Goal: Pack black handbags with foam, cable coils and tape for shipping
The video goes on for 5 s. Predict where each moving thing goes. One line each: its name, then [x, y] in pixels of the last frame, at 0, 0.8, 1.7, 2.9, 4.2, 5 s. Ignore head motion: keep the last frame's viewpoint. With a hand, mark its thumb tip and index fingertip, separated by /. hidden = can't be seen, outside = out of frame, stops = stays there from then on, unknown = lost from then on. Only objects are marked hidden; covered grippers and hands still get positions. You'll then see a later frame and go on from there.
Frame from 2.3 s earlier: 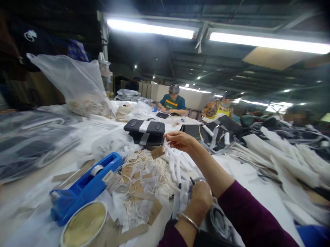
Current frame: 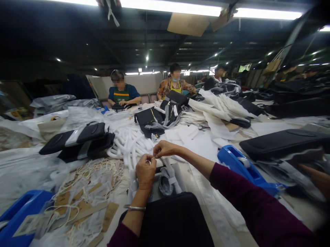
brown hang tag with string: [159, 163] hidden [162, 151] [160, 164] [179, 150] hidden
left hand: [153, 159]/[153, 161] [161, 159]/[158, 157] [148, 154]/[146, 149] [156, 156]/[157, 155] [159, 167]/[169, 163] [150, 162]/[156, 158]
right hand: [157, 159]/[155, 158] [160, 153]/[163, 156] [161, 147]/[162, 147] [166, 159]/[161, 151] [178, 150]/[180, 152] [155, 234]/[141, 227]

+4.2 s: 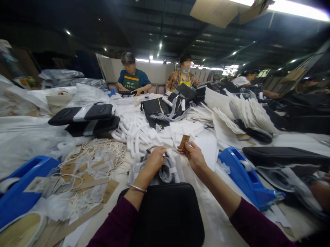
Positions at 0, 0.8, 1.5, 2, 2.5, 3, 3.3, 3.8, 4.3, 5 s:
left hand: [161, 155]/[171, 153] [154, 149]/[160, 146] [160, 160]/[164, 160] [160, 162]/[163, 161] [155, 158]/[158, 160] [157, 159]/[160, 161] [158, 159]/[162, 158] [159, 159]/[161, 159] [161, 157]/[162, 159] [161, 157]/[160, 159]
right hand: [184, 142]/[184, 144] [152, 212]/[141, 203] [150, 218]/[141, 206] [151, 217]/[141, 205] [152, 216]/[142, 206] [152, 216]/[141, 206] [152, 214]/[141, 206] outside [227, 223]/[229, 230] [219, 204]/[217, 208]

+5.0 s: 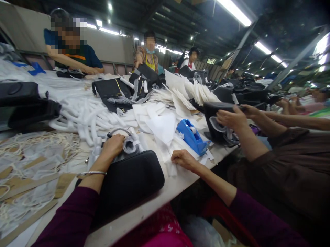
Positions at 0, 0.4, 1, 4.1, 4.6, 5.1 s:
black handbag with grey straps: [125, 182] [125, 182] [125, 182] [106, 180] [106, 182] [105, 188]
left hand: [124, 139]/[124, 142] [124, 139]/[125, 141] [120, 141]/[123, 142] [107, 137]/[107, 133] [105, 135]/[105, 135] [102, 130]/[101, 130]
right hand: [175, 161]/[173, 164] [175, 157]/[172, 159] [163, 160]/[158, 152] unknown

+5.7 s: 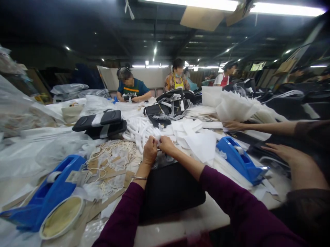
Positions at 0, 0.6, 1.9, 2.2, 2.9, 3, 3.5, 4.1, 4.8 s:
translucent white wrapping strip: [158, 143] [159, 150] [163, 167] [164, 171] [167, 179] [166, 180] [167, 186] [171, 192] [172, 201]
left hand: [155, 141]/[156, 143] [161, 152]/[159, 153] [157, 154]/[162, 152] [157, 155]/[163, 154] [158, 154]/[162, 157] [158, 153]/[161, 154] [167, 164]/[170, 162] [168, 189]/[173, 177] [171, 203]/[174, 185]
right hand: [161, 146]/[159, 145] [158, 146]/[160, 149] [169, 175]/[167, 184] [169, 181]/[167, 189] [172, 202]/[162, 197] [172, 202]/[162, 197] [173, 205]/[164, 198] [204, 238]/[190, 227] outside

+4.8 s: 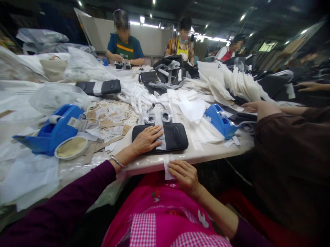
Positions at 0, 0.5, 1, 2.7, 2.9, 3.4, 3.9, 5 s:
left hand: [161, 143]/[164, 132] [161, 145]/[164, 133] [155, 142]/[162, 139] [155, 144]/[162, 134] stops
right hand: [173, 172]/[166, 171] [164, 179]/[154, 180] [158, 128]/[157, 131] [238, 112]/[238, 111] [245, 123]/[244, 123] [235, 133]/[233, 134] [158, 127]/[160, 129] [157, 115]/[156, 107]

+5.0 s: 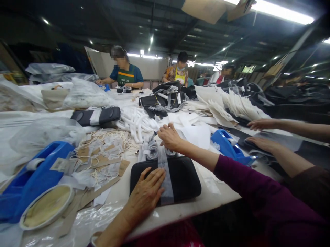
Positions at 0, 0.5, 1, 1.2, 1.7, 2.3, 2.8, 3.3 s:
left hand: [164, 188]/[169, 175] [160, 185]/[167, 172] [156, 168]/[161, 158] [157, 155]/[157, 155] [155, 154]/[154, 149] [144, 151]/[139, 151] [149, 150]/[142, 147] [140, 161]/[135, 159]
right hand: [161, 147]/[160, 138] [163, 144]/[158, 127] [163, 151]/[158, 152] [163, 151]/[159, 151] [163, 153]/[160, 153] [187, 150]/[185, 144] [175, 146]/[178, 139] [186, 158]/[188, 151]

